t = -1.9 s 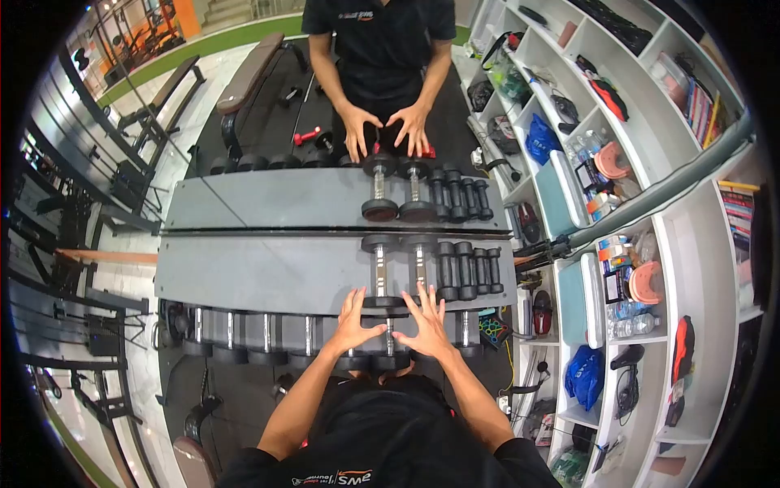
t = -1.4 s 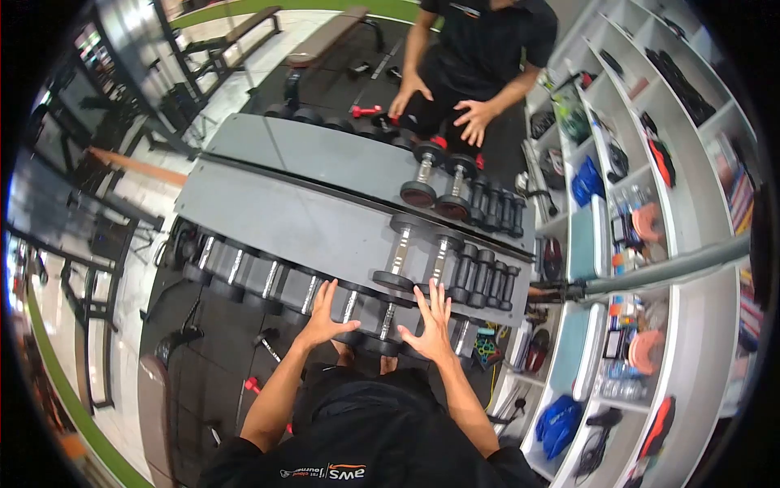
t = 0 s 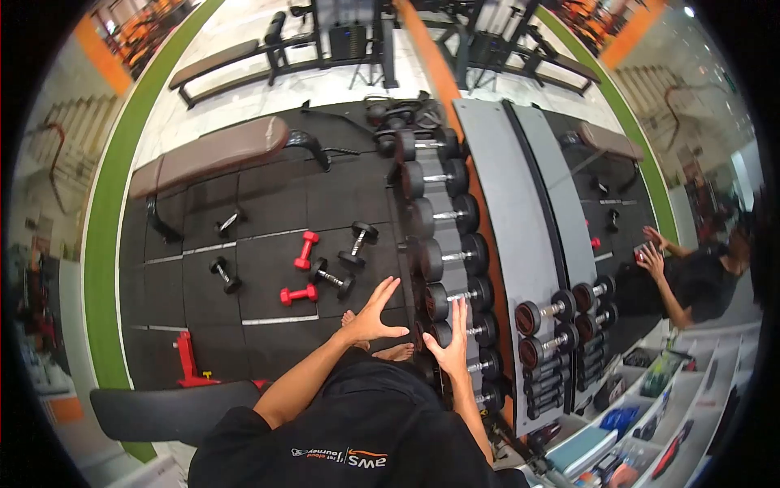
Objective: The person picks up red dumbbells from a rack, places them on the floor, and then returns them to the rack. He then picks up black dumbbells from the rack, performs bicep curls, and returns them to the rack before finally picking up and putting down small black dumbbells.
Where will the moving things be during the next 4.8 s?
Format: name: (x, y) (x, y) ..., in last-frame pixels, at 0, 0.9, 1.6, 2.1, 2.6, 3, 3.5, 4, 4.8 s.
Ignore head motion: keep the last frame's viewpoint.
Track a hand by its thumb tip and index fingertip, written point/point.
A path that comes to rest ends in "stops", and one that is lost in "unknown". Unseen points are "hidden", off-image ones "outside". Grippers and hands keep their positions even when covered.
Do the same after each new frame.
left hand: (406, 334)/(398, 280) (322, 289)/(284, 262) (274, 269)/(259, 268) (221, 260)/(222, 263) (249, 243)/(251, 252) (257, 251)/(260, 265) (266, 273)/(273, 294) (284, 280)/(288, 298) (292, 289)/(293, 293)
right hand: (425, 336)/(457, 300) (353, 278)/(354, 230) (319, 256)/(309, 215) (253, 243)/(253, 209) (282, 176)/(283, 186) (291, 177)/(292, 189) (274, 244)/(277, 233) (305, 253)/(291, 251) (306, 255)/(306, 255)

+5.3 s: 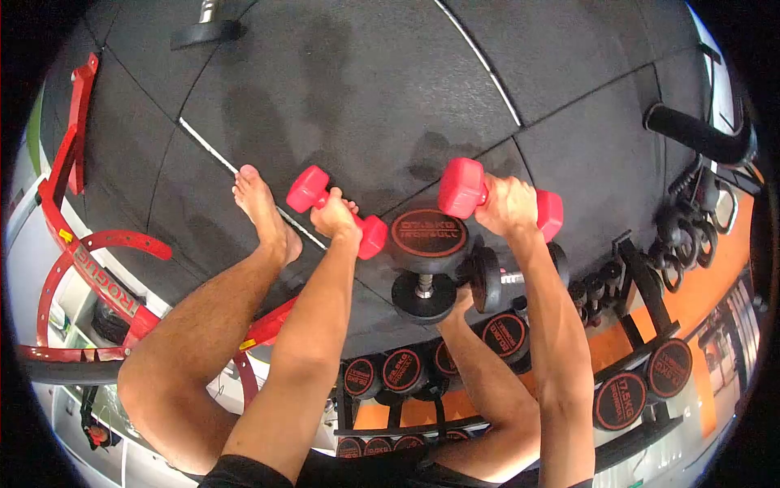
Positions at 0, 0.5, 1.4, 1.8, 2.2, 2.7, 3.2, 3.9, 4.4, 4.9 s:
red hex dumbbell: (336, 212) (331, 242) hidden hidden hidden hidden outside outside outside outside
red hex dumbbell: (501, 201) (530, 331) hidden hidden hidden outside outside outside outside outside
left hand: (338, 188)/(334, 194) (350, 222)/(337, 222) unknown
right hand: (486, 202)/(487, 189) (516, 330)/(528, 325) unknown

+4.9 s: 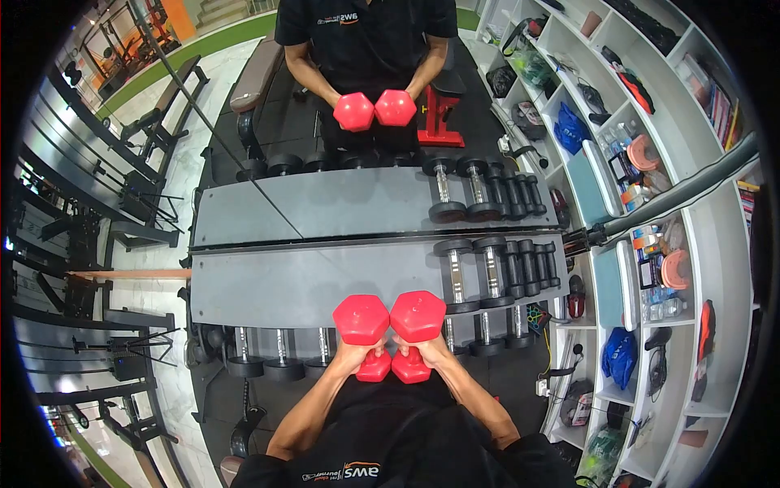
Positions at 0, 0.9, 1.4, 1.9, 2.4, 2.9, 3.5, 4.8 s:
red hex dumbbell: (366, 337) (385, 296) (386, 285) (386, 279) (384, 277) stops
red hex dumbbell: (414, 335) (420, 298) (418, 290) (419, 282) (416, 280) stops
left hand: (384, 338)/(381, 332) (398, 291)/(396, 284) (398, 276)/(397, 274) (398, 270)/(394, 268) (395, 269)/(393, 268) (394, 273)/(392, 272) (388, 268)/(382, 270) (391, 298)/(369, 286)
right hand: (393, 336)/(397, 332) (405, 290)/(409, 284) (406, 280)/(407, 278) (407, 268)/(409, 271) (405, 266)/(407, 269) (405, 266)/(407, 272) (403, 264)/(408, 273) (436, 368)/(448, 342)

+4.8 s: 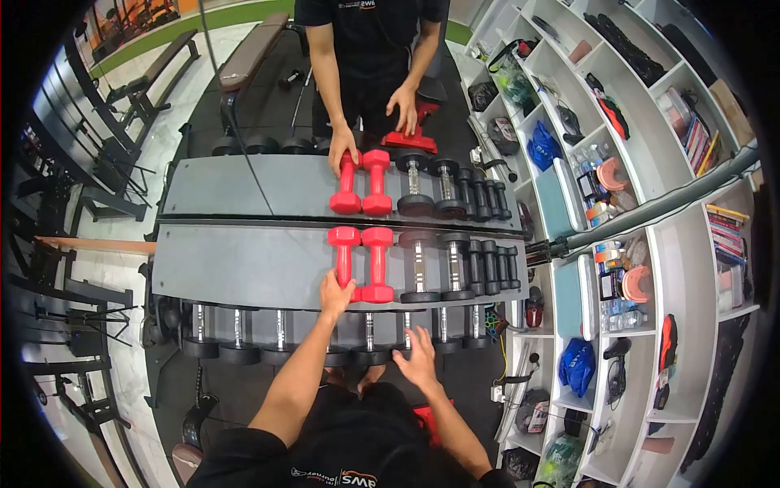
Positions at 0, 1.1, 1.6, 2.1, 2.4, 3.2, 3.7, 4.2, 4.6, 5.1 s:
red hex dumbbell: (345, 262) (343, 290) (343, 290) (343, 290) (343, 290) (343, 290) (343, 290) hidden hidden hidden
left hand: (354, 280)/(333, 267) (346, 445)/(326, 434) (340, 483)/(313, 476) outside outside outside unknown
right hand: (396, 353)/(409, 329) (383, 440)/(362, 412) (364, 477)/(327, 463) (350, 483)/(310, 482) (359, 482)/(318, 480) outside outside outside outside outside

